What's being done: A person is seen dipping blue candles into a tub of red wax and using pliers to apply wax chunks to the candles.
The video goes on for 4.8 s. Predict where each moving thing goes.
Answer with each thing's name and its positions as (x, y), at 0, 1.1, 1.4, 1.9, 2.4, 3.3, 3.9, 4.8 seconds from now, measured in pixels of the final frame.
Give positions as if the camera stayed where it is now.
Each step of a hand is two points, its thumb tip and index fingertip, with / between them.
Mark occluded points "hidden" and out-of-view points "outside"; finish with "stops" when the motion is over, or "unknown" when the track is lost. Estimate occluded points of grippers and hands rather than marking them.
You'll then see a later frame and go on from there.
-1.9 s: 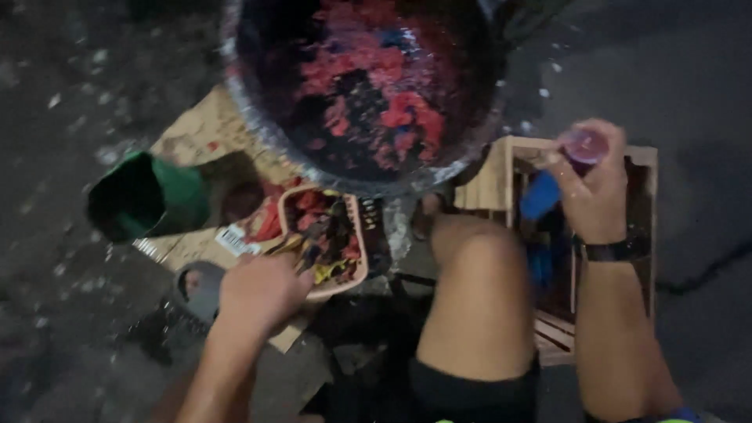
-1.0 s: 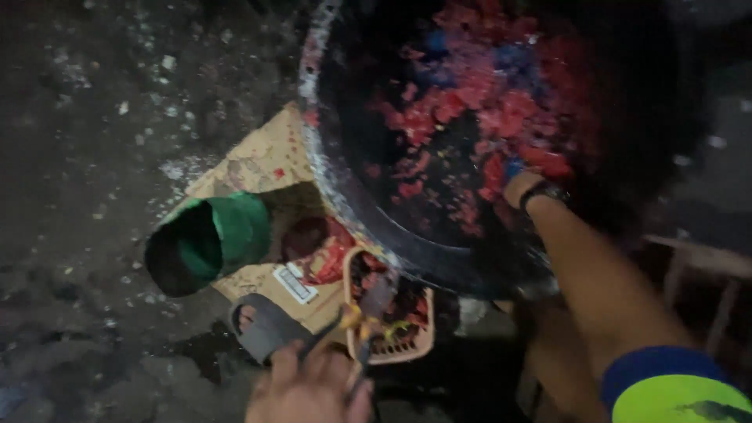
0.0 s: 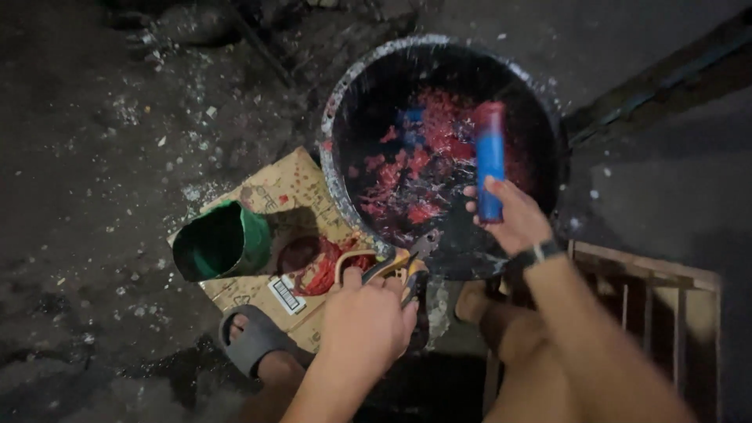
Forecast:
yellow and black pliers: (405, 261) (431, 223) (429, 225) (413, 233) (439, 255) (365, 334) (366, 339) (355, 316)
blue candle tube with red wax: (490, 165) (503, 177) (498, 185) (471, 194) (469, 201) (426, 340) (423, 343) (627, 292)
left hand: (417, 308)/(388, 294) (435, 278)/(416, 262) (427, 281)/(412, 263) (416, 283)/(400, 265) (454, 304)/(439, 300) (360, 357)/(357, 358) (388, 349)/(377, 361) (364, 340)/(343, 335)
right hand: (485, 182)/(477, 182) (500, 178)/(504, 140) (490, 194)/(494, 147) (470, 206)/(464, 168) (461, 205)/(461, 167) (390, 315)/(395, 289) (393, 322)/(401, 301) (607, 275)/(633, 255)

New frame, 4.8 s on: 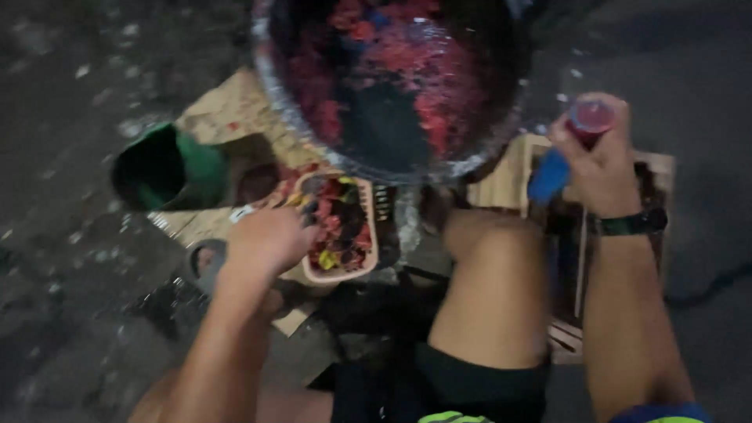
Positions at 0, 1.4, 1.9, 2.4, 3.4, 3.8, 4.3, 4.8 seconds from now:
yellow and black pliers: (303, 211) hidden (299, 180) (329, 160) (333, 102) (343, 78) (347, 105) (355, 86)
blue candle tube with red wax: hidden hidden (380, 124) (413, 84) outside (436, 45) (428, 40) (430, 76)
right hand: (547, 139)/(572, 113) (383, 78)/(390, 60) (373, 131)/(380, 114) (426, 86)/(443, 55) (437, 53)/(436, 15) (417, 58)/(420, 26) (422, 54)/(438, 0) (472, 12)/(423, 9)

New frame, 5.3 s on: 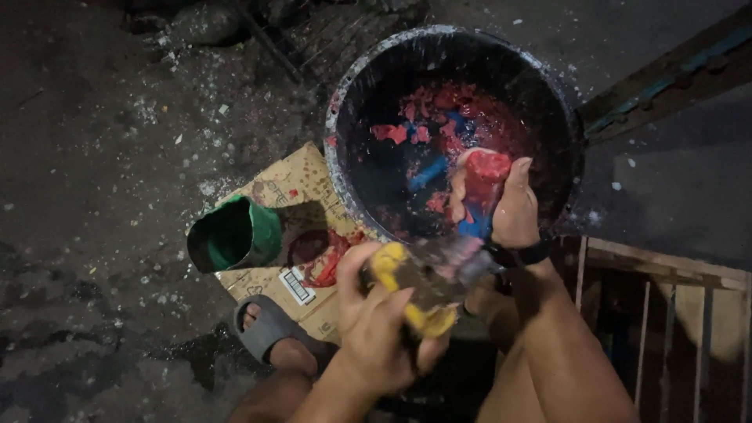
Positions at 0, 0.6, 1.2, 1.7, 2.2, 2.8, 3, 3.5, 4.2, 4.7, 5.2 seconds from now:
yellow and black pliers: (417, 286) (410, 221) (405, 231) (397, 233) (398, 243) (386, 317) (354, 319) (355, 339) (361, 339) (359, 314) (346, 293)
blue candle tube with red wax: (479, 206) (489, 218) (486, 214) (482, 220) (476, 221) (546, 219) (456, 292) (426, 334) (421, 338) (408, 301) (647, 291)
left hand: (440, 344)/(427, 291) (417, 271)/(392, 263) (401, 286)/(387, 272) (399, 280)/(378, 272) (390, 277)/(381, 274) (393, 369)/(374, 361) (356, 349)/(346, 345) (366, 364)/(358, 365) (366, 358)/(363, 363) (349, 328)/(351, 332) (363, 318)/(338, 311)
right hand: (529, 159)/(460, 166) (535, 157)/(490, 170) (511, 174)/(505, 162) (476, 173)/(453, 172) (449, 191)/(441, 195) (550, 162)/(559, 150) (417, 272)/(410, 245) (392, 312)/(402, 289) (392, 317)/(404, 301) (387, 298)/(389, 273) (634, 257)/(671, 243)

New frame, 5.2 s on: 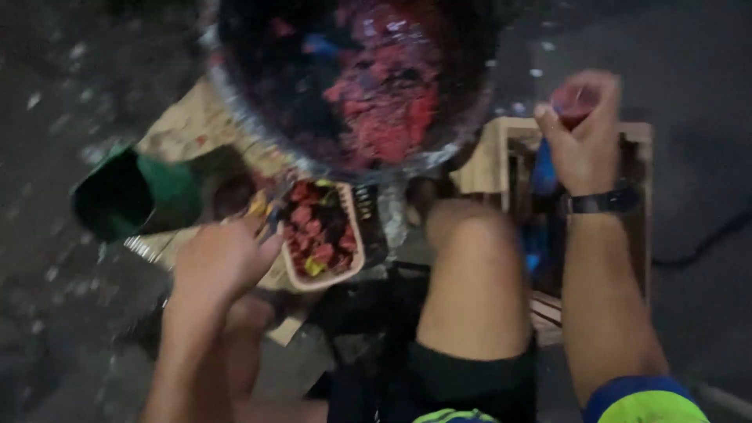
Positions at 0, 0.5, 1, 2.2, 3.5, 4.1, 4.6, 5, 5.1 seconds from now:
yellow and black pliers: (263, 211) (275, 202) (265, 218) (302, 184) (306, 96) (294, 70) (284, 56) (324, 93) (321, 94)
blue candle tube with red wax: hidden hidden hidden (358, 59) (394, 52) (373, 73) (381, 45) (392, 33) (387, 42)
left hand: (285, 231)/(262, 234) (290, 227)/(270, 226) (239, 234)/(242, 247) (320, 217)/(297, 217) (321, 162)/(300, 143) (332, 120)/(318, 86) (317, 123)/(287, 112) (330, 158)/(311, 139) (328, 159)/(308, 140)
right hand: (542, 112)/(571, 87) (521, 143)/(526, 139) (334, 126)/(344, 109) (375, 59)/(384, 37) (387, 35)/outside outside/(343, 52) (370, 18)/outside (372, 37)/outside (380, 52)/(380, 0)

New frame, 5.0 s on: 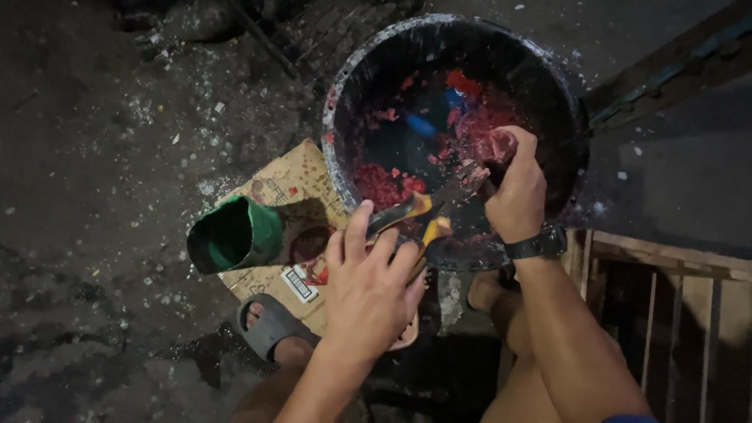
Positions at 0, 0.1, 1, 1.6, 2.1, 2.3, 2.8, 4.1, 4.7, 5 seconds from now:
yellow and black pliers: (428, 215) (424, 214) (388, 292) (350, 325) (354, 320) (362, 323) (357, 323) (369, 285) (334, 307) (327, 304)
blue candle tube with red wax: (497, 165) (490, 168) (507, 215) (419, 311) (413, 316) (420, 318) (421, 327) (587, 368) hidden hidden
blue candle tube with red wax: (419, 125) (419, 125) (419, 125) (419, 125) (419, 125) (419, 125) (419, 125) (419, 125) (419, 125) (433, 146)
left hand: (421, 272)/(409, 256) (419, 272)/(406, 256) (393, 352)/(373, 331) (351, 354)/(346, 346) (370, 339)/(357, 345) (373, 339)/(369, 346) (369, 338)/(364, 343) (372, 323)/(353, 307) (339, 321)/(324, 309) (331, 301)/(314, 299)
right hand: (477, 164)/(501, 132) (480, 174)/(491, 135) (495, 159)/(514, 143) (380, 311)/(389, 283) (378, 307)/(384, 278) (387, 308)/(391, 278) (393, 316)/(391, 290) (568, 354)/(583, 361) (435, 161)/(437, 145) (450, 185)/(457, 181)

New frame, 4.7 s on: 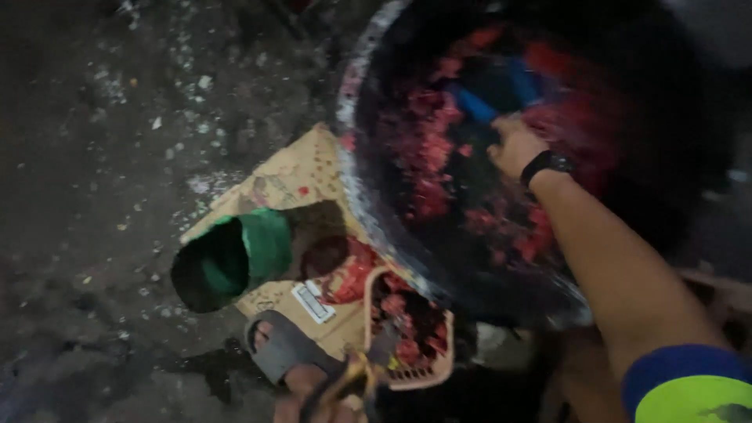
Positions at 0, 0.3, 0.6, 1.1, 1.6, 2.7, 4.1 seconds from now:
yellow and black pliers: (361, 372) (351, 367) (389, 370) (497, 415) (563, 396) (500, 360) (394, 413)
blue candle tube with red wax: (475, 105) (483, 119) (498, 169) (686, 282) outside (620, 288) (511, 394)
left hand: (368, 397)/(347, 372) (356, 362)/(335, 360) outside outside outside outside/(474, 422) outside
right hand: (490, 146)/(493, 123) (500, 168)/(508, 161) (495, 189)/(518, 185) (702, 272)/outside (708, 224)/outside (544, 253)/(563, 212) (445, 347)/(451, 304)

